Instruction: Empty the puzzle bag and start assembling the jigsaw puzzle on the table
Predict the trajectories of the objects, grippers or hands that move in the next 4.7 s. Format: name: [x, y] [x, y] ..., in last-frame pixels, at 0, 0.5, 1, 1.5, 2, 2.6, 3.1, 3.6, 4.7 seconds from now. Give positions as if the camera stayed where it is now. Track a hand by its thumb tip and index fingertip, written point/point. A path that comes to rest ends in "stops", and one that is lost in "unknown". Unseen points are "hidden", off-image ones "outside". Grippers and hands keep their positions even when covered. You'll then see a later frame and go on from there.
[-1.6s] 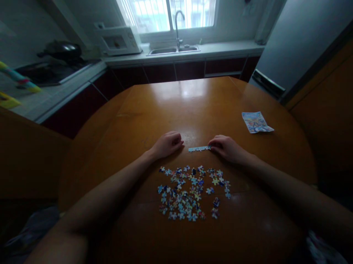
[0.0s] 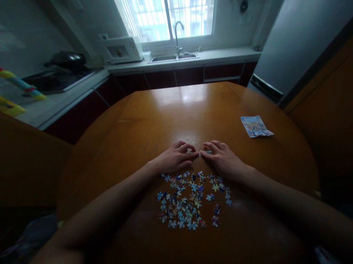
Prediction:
left hand: [192, 164]/[201, 154] [186, 159]/[190, 153] [188, 156]/[188, 154] [188, 156]/[188, 154] [189, 156]/[188, 154] [189, 153]/[188, 152] [188, 151]/[187, 150] [183, 142]/[185, 150] [183, 142]/[185, 149]
right hand: [209, 160]/[199, 153] [215, 151]/[212, 154] [212, 153]/[211, 154] [212, 152]/[212, 154] [212, 152]/[212, 154] [212, 150]/[212, 152] [211, 147]/[210, 148] stops

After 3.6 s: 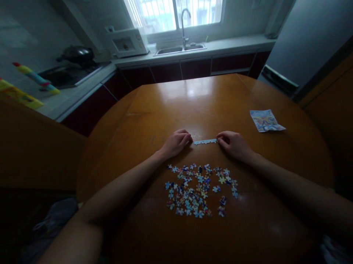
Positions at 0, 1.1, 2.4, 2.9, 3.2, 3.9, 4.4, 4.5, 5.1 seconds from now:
light blue puzzle piece: [216, 189] [216, 189] hidden [209, 153] [209, 148] [204, 149] [204, 150] [204, 151] [199, 142]
left hand: [190, 135]/[192, 143] [190, 134]/[192, 142] [190, 135]/[192, 142] [193, 139]/[193, 142] [207, 159]/[211, 153] [203, 153]/[203, 152] [203, 155]/[203, 154] [203, 155]/[203, 154] [198, 146]/[198, 146]
right hand: [219, 140]/[217, 139] [219, 141]/[217, 141] [219, 188]/[214, 190] [211, 155]/[206, 154] [209, 149]/[209, 148] [205, 152]/[202, 149] [205, 154]/[204, 153] [205, 153]/[203, 153] [202, 141]/[201, 143]

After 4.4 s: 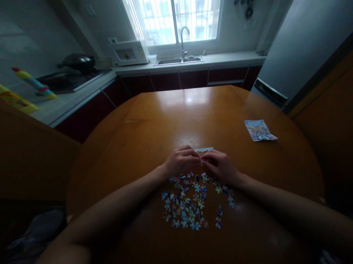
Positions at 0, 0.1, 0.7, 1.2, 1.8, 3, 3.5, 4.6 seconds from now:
light blue puzzle piece: [201, 159] [201, 160] [197, 151] [196, 152] stops
left hand: [201, 164]/[201, 163] [201, 164]/[201, 163] [196, 155]/[196, 155] [195, 156]/[194, 157] [194, 156]/[193, 156] [195, 155]/[195, 153] [192, 158]/[192, 158] [193, 156]/[193, 157]
right hand: [203, 163]/[201, 162] [203, 162]/[201, 162] [200, 150]/[198, 151] [202, 150]/[199, 152] [200, 155]/[195, 155] stops

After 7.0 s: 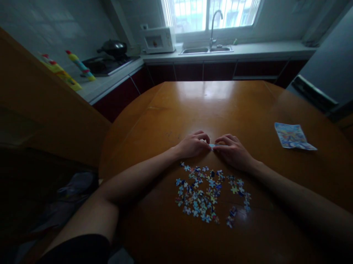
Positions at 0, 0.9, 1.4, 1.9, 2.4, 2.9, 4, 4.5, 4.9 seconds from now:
light blue puzzle piece: [195, 213] [195, 213] [195, 213] [195, 213] [194, 205] [193, 197] [215, 148] [215, 150] [214, 147]
left hand: [207, 146]/[212, 150] [208, 146]/[212, 149] [207, 145]/[213, 147] [208, 144]/[212, 147] [207, 145]/[212, 147] [207, 144]/[212, 147] [214, 152]/[214, 148] [214, 153]/[214, 149] [211, 148]/[212, 149]
right hand: [218, 149]/[211, 150] [219, 149]/[210, 147] [219, 149]/[212, 148] [201, 191]/[195, 189] [196, 211]/[197, 211] [198, 200]/[195, 206] [220, 151]/[218, 151] [218, 153]/[216, 154] [223, 145]/[220, 146]

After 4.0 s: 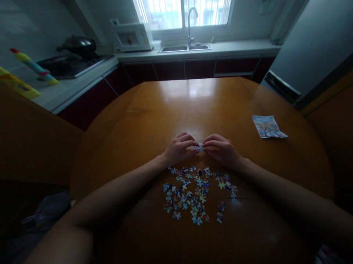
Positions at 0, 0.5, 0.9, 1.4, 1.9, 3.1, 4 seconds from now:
left hand: [200, 152]/[199, 147] [200, 153]/[199, 149] [197, 147]/[198, 148] stops
right hand: [205, 150]/[203, 150] [203, 152]/[202, 154] [207, 144]/[205, 145] [204, 148]/[201, 151] [204, 148]/[200, 152] [209, 144]/[200, 145] [214, 137]/[207, 138]

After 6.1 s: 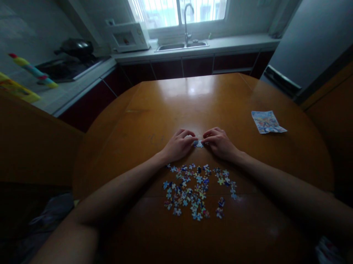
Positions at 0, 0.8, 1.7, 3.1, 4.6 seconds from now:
light blue puzzle piece: [198, 216] [198, 216] hidden [204, 141] [202, 145]
left hand: [193, 143]/[199, 141] [193, 142]/[198, 141] [192, 143]/[198, 143] [199, 149]/[200, 143] [194, 148]/[203, 147]
right hand: [206, 142]/[200, 145] [194, 203]/[192, 203] [196, 226]/[198, 228] [208, 142]/[206, 143] [208, 145]/[202, 150]

